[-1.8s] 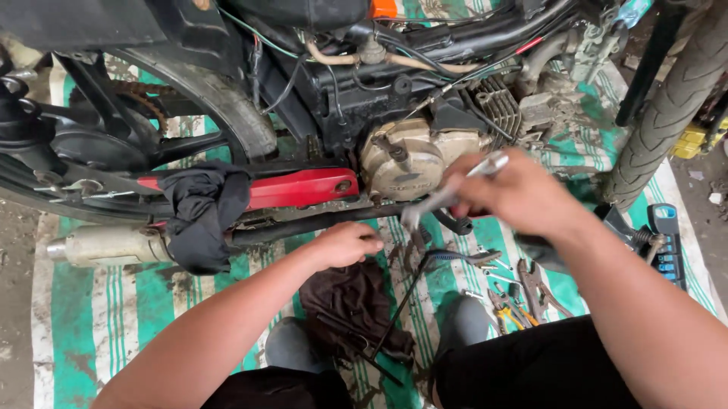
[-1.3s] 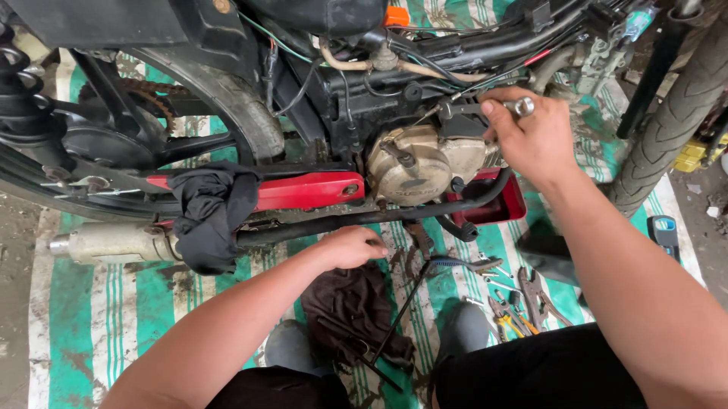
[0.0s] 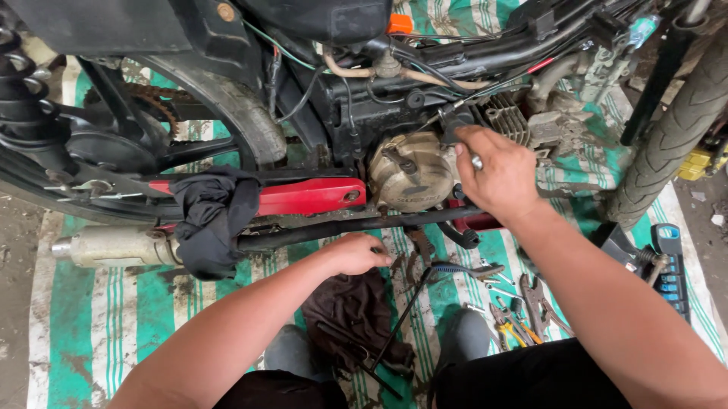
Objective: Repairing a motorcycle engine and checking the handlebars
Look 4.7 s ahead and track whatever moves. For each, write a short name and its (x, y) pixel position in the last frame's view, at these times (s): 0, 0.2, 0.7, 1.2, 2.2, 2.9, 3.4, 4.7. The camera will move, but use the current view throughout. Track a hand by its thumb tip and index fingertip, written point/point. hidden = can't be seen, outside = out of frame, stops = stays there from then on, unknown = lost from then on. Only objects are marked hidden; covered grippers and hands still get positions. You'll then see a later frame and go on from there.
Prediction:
silver open-end wrench with socket head: (461, 141) (460, 149) (453, 154) (501, 111) (476, 104) (489, 130) (536, 120) (459, 105)
left hand: (394, 260)/(384, 257) (391, 260)/(381, 257) (392, 260)/(383, 257) (430, 159)/(427, 145) (435, 126)/(426, 119) (436, 125)/(432, 121) (438, 120)/(429, 127) (432, 126)/(433, 117)
right hand: (459, 145)/(455, 136) (459, 157)/(453, 141) (453, 169)/(450, 147) (496, 123)/(504, 128) (461, 111)/(477, 117) (467, 97)/(467, 103) (542, 101)/(519, 123) (464, 100)/(456, 105)

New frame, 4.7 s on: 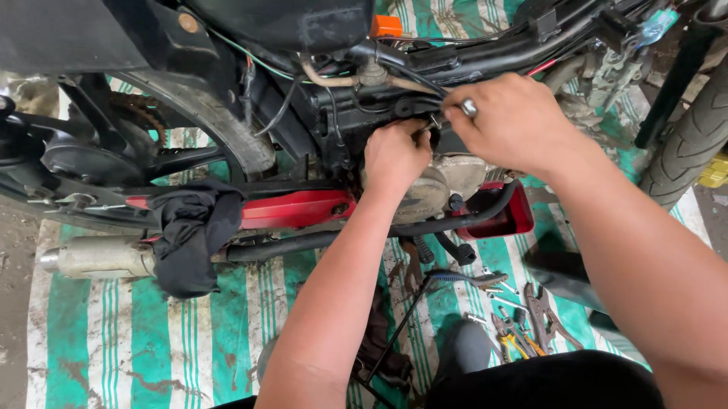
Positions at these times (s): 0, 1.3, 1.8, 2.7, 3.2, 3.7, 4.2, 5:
silver open-end wrench with socket head: (450, 115) (451, 155) (473, 124) (476, 94) (466, 89) (460, 86) (467, 97) (486, 143)
right hand: (456, 110)/(449, 114) (453, 172)/(448, 157) (482, 118)/(469, 118) (478, 77)/(473, 89) (463, 78)/(463, 92) (454, 75)/(472, 99) (464, 82)/(468, 106) (497, 157)/(489, 144)

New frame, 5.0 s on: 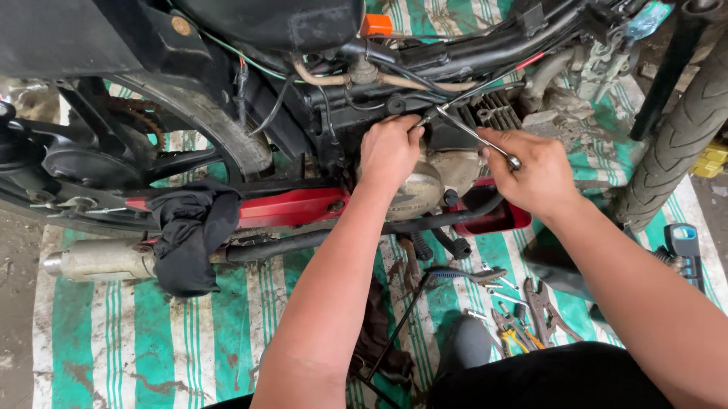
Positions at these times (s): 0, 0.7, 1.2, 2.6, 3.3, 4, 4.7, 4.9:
silver open-end wrench with socket head: (475, 136) (461, 136) (514, 141) (520, 195) (458, 123) (422, 97) (434, 136) (433, 140)
right hand: (486, 149)/(478, 137) (473, 157)/(476, 134) (539, 154)/(526, 142) (548, 221)/(535, 196) (472, 135)/(482, 143) (421, 71)/(421, 72) (455, 152)/(444, 144) (457, 177)/(441, 145)

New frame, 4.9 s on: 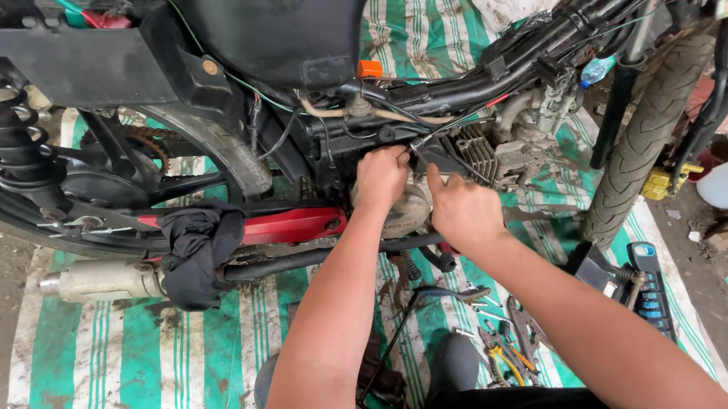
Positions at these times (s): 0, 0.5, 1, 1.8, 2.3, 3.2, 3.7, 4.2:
silver open-end wrench with socket head: (424, 166) (425, 170) (433, 143) (448, 109) (480, 125) (463, 112) (446, 148) (418, 132)
left hand: (407, 155)/(409, 151) (407, 153)/(408, 149) (408, 152)/(408, 149) (404, 154)/(405, 159) (407, 129)/(409, 164) (404, 130)/(412, 165) (397, 125)/(414, 164) (396, 121)/(417, 167)
right hand: (446, 198)/(432, 170) (442, 213)/(433, 174) (451, 149)/(459, 152) (485, 108)/(477, 106) (456, 135)/(443, 145) (438, 132)/(435, 138) (462, 145)/(465, 146) (427, 107)/(426, 108)

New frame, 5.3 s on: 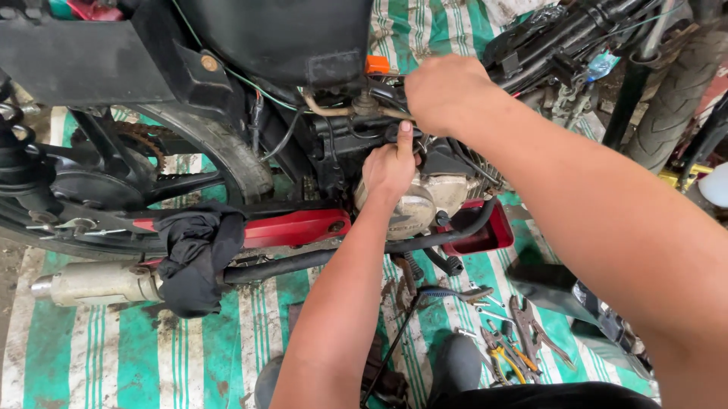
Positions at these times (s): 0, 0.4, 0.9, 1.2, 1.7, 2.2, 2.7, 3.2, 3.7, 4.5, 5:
silver open-end wrench with socket head: (425, 139) (432, 144) (431, 122) (427, 112) (422, 127) (422, 134) (419, 141) (434, 145) (422, 135) (420, 142) (423, 143)
right hand: (441, 107)/(435, 109) (460, 141)/(455, 150) (452, 105)/(447, 106) (450, 79)/(424, 95) (430, 92)/(423, 101) (432, 98)/(428, 108) (435, 128)/(443, 135) (454, 153)/(458, 158) (435, 101)/(430, 106) (400, 95)/(396, 104) (394, 94)/(389, 98)

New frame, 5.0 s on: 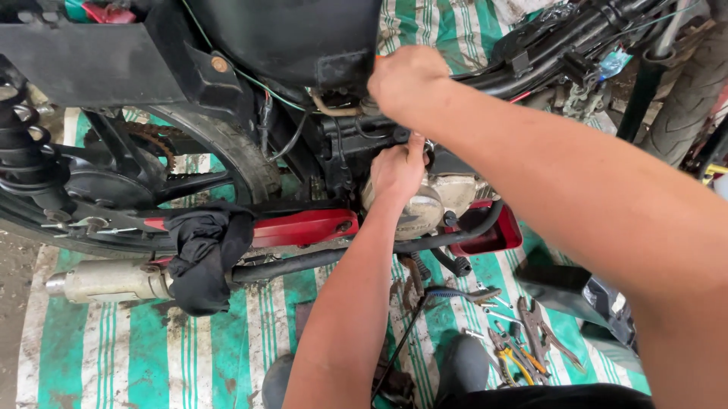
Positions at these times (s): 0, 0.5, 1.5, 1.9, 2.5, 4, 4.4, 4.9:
silver open-end wrench with socket head: (429, 142) (424, 124) (426, 130) (426, 131) (422, 127) (425, 134) (425, 133) (430, 145)
left hand: (416, 128)/(429, 168) (416, 134)/(428, 167) (415, 142)/(429, 166) (414, 143)/(427, 166) (416, 155)/(422, 168) (423, 140)/(424, 168) stops
right hand: (400, 94)/(395, 97) (415, 84)/(415, 89) (422, 95)/(426, 93) (428, 94)/(426, 97) (413, 85)/(409, 92) (408, 100)/(390, 76) (415, 95)/(401, 83) (439, 108)/(433, 113)

